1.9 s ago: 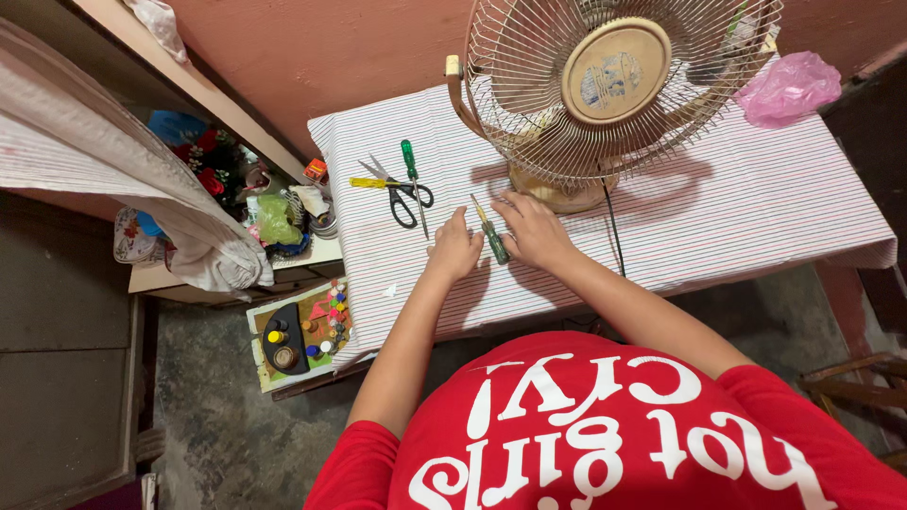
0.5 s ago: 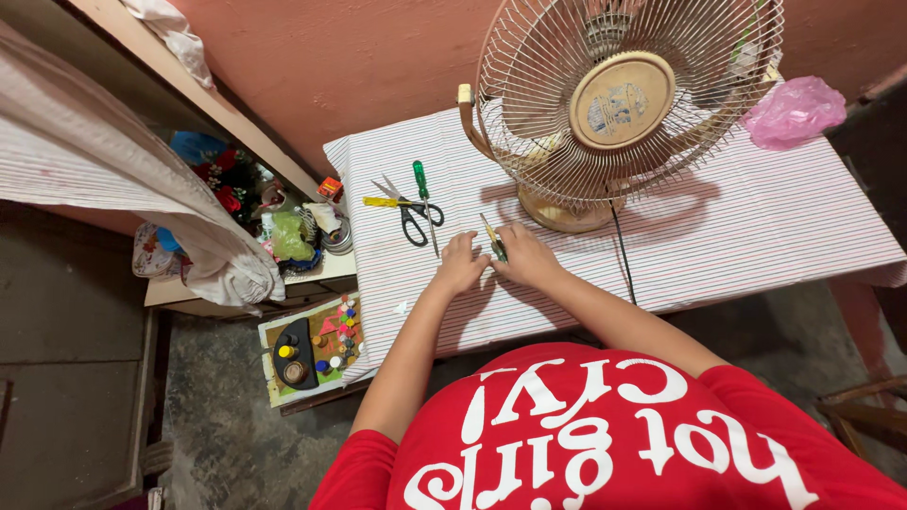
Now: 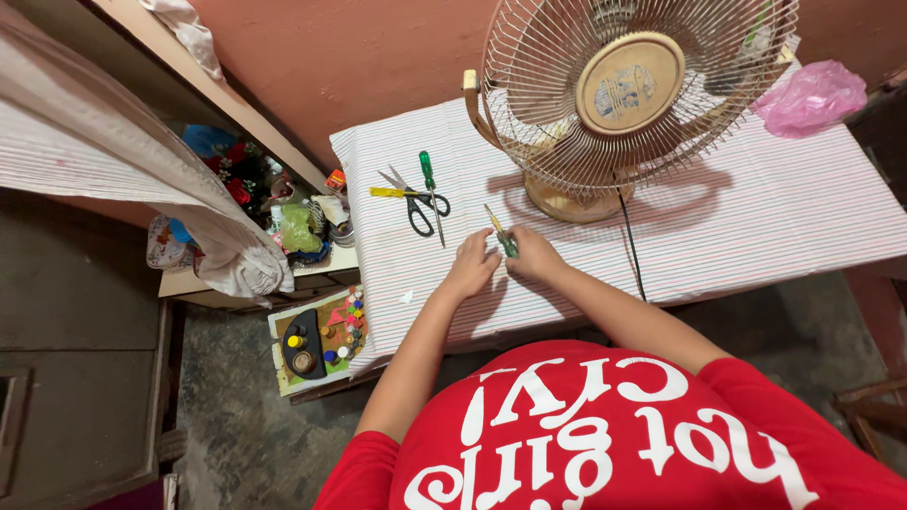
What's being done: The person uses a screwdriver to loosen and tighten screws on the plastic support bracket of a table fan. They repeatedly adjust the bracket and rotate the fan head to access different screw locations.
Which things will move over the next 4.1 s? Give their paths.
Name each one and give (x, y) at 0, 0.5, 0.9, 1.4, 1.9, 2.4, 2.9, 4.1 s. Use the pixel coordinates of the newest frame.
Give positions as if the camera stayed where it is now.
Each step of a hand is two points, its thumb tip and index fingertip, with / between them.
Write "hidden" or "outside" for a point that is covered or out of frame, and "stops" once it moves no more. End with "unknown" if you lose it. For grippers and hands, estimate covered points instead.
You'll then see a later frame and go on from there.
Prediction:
dark green screwdriver with brass collar: (503, 237) (530, 239) (691, 222) (785, 166) (798, 142) (801, 102) (757, 93) (769, 68)
beige table fan: (624, 92) (624, 92) (624, 92) (624, 92) (595, 86) (558, 91) (569, 74) (583, 66)
left hand: (498, 254)/(490, 228) (544, 261)/(541, 231) (721, 250)/(730, 229) (766, 159)/(733, 139) (726, 122)/(695, 107) (663, 103)/(651, 96) (652, 91)/(654, 90) (657, 90)/(663, 85)
right hand: (510, 262)/(510, 237) (530, 251)/(521, 229) (685, 248)/(675, 224) (782, 182)/(771, 176) (796, 154)/(787, 139) (801, 120)/(792, 92) (776, 91)/(740, 84) (789, 66)/(752, 63)

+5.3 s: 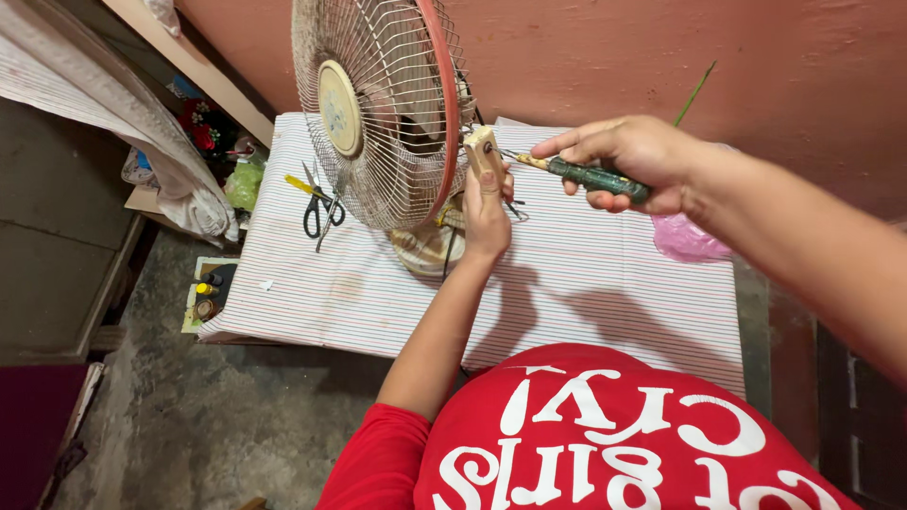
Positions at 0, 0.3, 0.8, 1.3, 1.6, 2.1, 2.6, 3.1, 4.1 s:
dark green screwdriver with brass collar: (570, 170) (556, 179) (549, 168) (565, 180) (566, 180) (551, 169) (569, 179) (565, 248) (569, 292)
beige table fan: (385, 120) (385, 123) (384, 122) (385, 123) (385, 124) (382, 126) (384, 130) (392, 150) (417, 169)
left hand: (482, 171)/(504, 164) (489, 170)/(508, 163) (491, 173)/(511, 164) (490, 173)/(512, 165) (490, 176)/(508, 165) (489, 175)/(510, 167) (497, 183)/(516, 174) (515, 220)/(528, 201) (552, 246)/(557, 221)
right hand: (569, 153)/(538, 154) (565, 209)/(547, 171) (578, 182)/(570, 168) (576, 198)/(574, 173) (575, 195)/(574, 172) (581, 178)/(578, 167) (573, 172)/(571, 181) (568, 248)/(563, 243) (551, 235)/(563, 226)

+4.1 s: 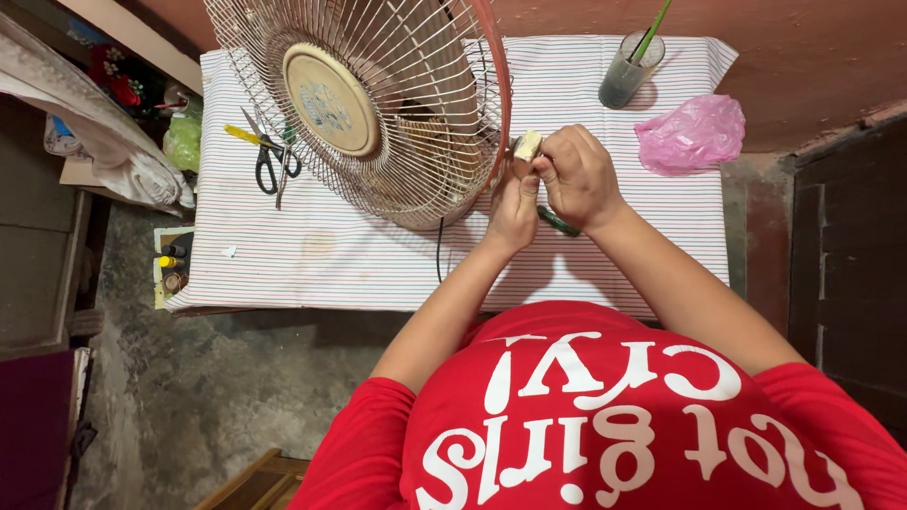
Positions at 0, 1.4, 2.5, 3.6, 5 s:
beige table fan: (368, 102) (347, 85) (349, 80) (349, 75) (344, 71)
left hand: (532, 174)/(535, 144) (524, 139)/(523, 103) (529, 128)/(532, 98) stops
right hand: (531, 160)/(543, 149) (528, 123)/(538, 111) (529, 114)/(539, 96) (536, 97)/(543, 103) (537, 104)/(544, 96)

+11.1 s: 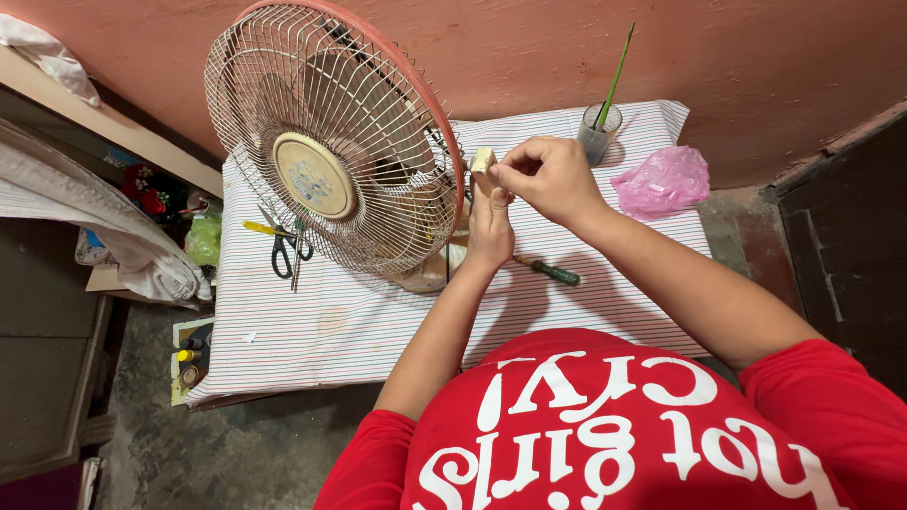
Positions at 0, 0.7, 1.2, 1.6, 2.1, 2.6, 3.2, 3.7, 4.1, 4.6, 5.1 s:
beige table fan: (340, 156) (340, 156) (341, 157) (340, 158) (341, 155) (339, 156) (337, 159) (348, 157) (354, 158) stops
left hand: (499, 187)/(492, 160) (497, 185)/(503, 165) (499, 188)/(497, 162) (497, 190)/(494, 163) (500, 188)/(495, 158) (497, 190)/(494, 161) (499, 191)/(500, 163) (506, 194)/(508, 165) (511, 200)/(514, 172) (516, 203)/(519, 179) (522, 207)/(525, 182)
right hand: (499, 169)/(504, 169) (507, 173)/(500, 166) (501, 167)/(502, 169) (514, 174)/(505, 166) (503, 169)/(508, 170) (514, 163)/(509, 155) (498, 171)/(513, 152) (511, 176)/(536, 170) (516, 181)/(533, 168) (532, 185)/(549, 181) (531, 179)/(559, 170)

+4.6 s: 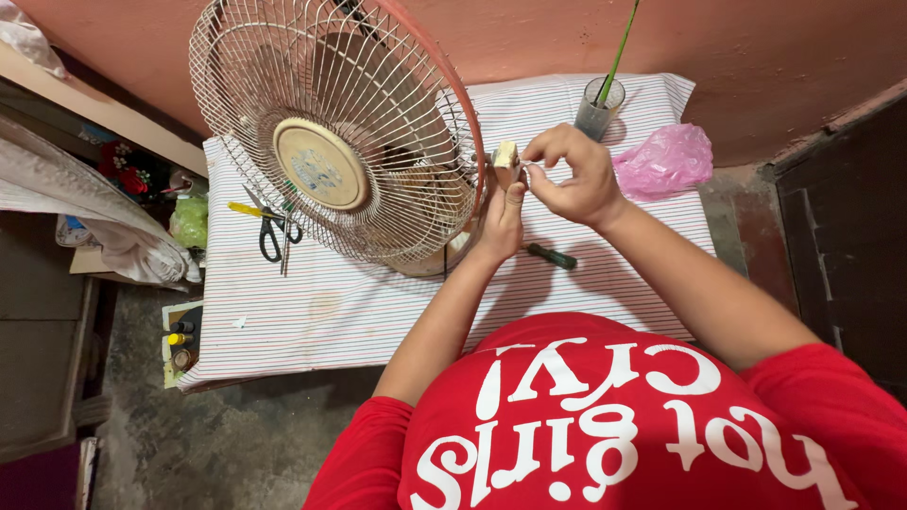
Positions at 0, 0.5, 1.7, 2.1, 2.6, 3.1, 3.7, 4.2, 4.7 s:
left hand: (515, 185)/(518, 159) (522, 190)/(524, 162) (530, 193)/(526, 164) (531, 194)/(527, 164) (532, 194)/(530, 167) (533, 195)/(528, 167) (534, 195)/(527, 167) (533, 196)/(526, 167) (534, 195)/(533, 177)
right hand: (534, 167)/(553, 163) (532, 160)/(562, 151) (542, 168)/(567, 153) (541, 176)/(574, 162) stops

